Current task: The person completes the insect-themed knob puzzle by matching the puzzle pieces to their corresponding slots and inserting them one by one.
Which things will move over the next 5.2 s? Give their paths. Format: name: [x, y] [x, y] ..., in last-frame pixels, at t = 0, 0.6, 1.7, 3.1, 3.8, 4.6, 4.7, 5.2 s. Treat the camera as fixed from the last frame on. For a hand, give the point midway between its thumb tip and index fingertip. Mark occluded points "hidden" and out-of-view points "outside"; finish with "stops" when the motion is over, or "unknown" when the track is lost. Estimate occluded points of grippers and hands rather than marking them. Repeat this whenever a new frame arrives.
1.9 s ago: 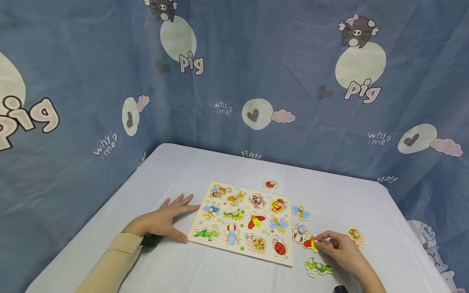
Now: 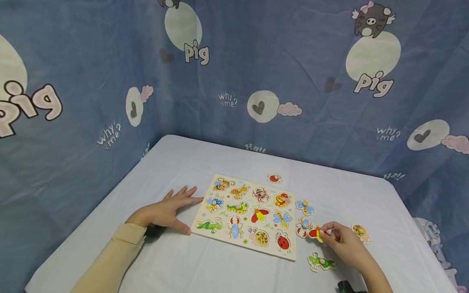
red and yellow firefly puzzle piece: [317, 234] [313, 233] [290, 211] [258, 198] [257, 215] stops
right hand: [311, 232] [308, 231] [285, 209] [253, 197] [252, 212] stops

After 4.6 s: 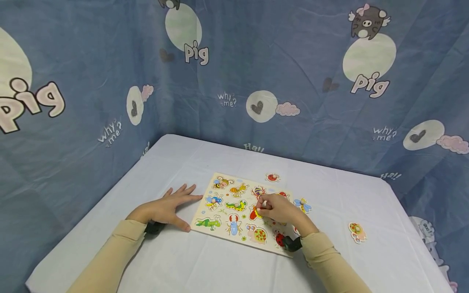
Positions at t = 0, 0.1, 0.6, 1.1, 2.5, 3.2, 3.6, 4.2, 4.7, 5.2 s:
right hand: [251, 211] [250, 211] [251, 211] [261, 201] [307, 204] [344, 217] [338, 215] [308, 201] [294, 201] [293, 201]

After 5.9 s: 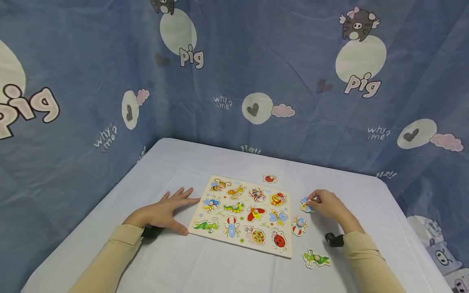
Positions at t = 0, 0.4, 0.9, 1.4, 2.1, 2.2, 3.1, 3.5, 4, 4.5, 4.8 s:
blue-winged dragonfly puzzle piece: [307, 204] [310, 204] [310, 205] [310, 205] [296, 208] [292, 210] [277, 217] stops
right hand: [300, 201] [306, 204] [306, 205] [305, 204] [292, 207] [289, 208] [273, 216] [273, 215] [272, 215] [272, 217] [276, 217]

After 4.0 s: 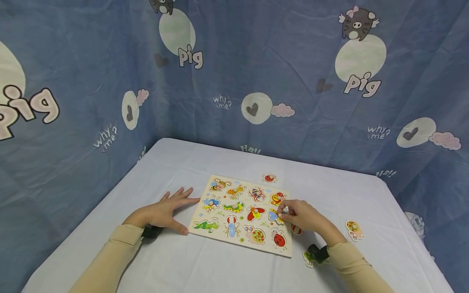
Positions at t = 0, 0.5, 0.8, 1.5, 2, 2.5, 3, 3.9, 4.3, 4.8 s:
green grasshopper puzzle piece: [309, 258] [309, 258] [309, 258] [309, 258] [314, 260] [312, 259] [312, 251] [320, 247] [320, 247] [317, 242]
right hand: [272, 215] [272, 217] [276, 217] [301, 246] [308, 256] [306, 257] [306, 251] [312, 244] [311, 244] [309, 239]

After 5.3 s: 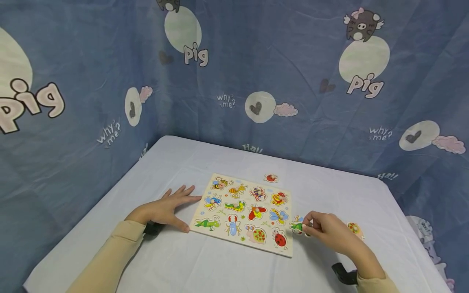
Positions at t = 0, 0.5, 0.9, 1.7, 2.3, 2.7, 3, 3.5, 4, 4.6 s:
green grasshopper puzzle piece: [301, 226] [281, 215] [264, 211] [232, 216] [211, 222] [210, 222] [208, 222] stops
right hand: [295, 227] [276, 218] [260, 213] [228, 216] [209, 221] [207, 222] [206, 221] [204, 221] stops

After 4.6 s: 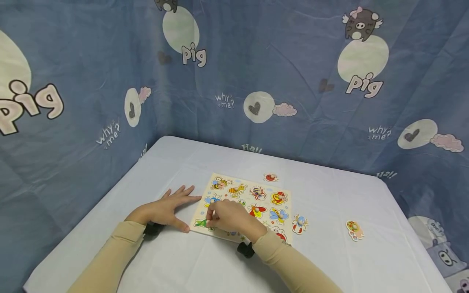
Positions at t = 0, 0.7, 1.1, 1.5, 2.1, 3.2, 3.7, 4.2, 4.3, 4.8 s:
blue stag beetle puzzle piece with red pincers: [300, 224] [300, 224] [300, 224] [300, 224] [300, 224] [304, 225] [305, 225] [310, 225] [311, 225] [316, 223]
right hand: [202, 223] [202, 222] [206, 221] [218, 218] [253, 212] [291, 223] [293, 221] unknown

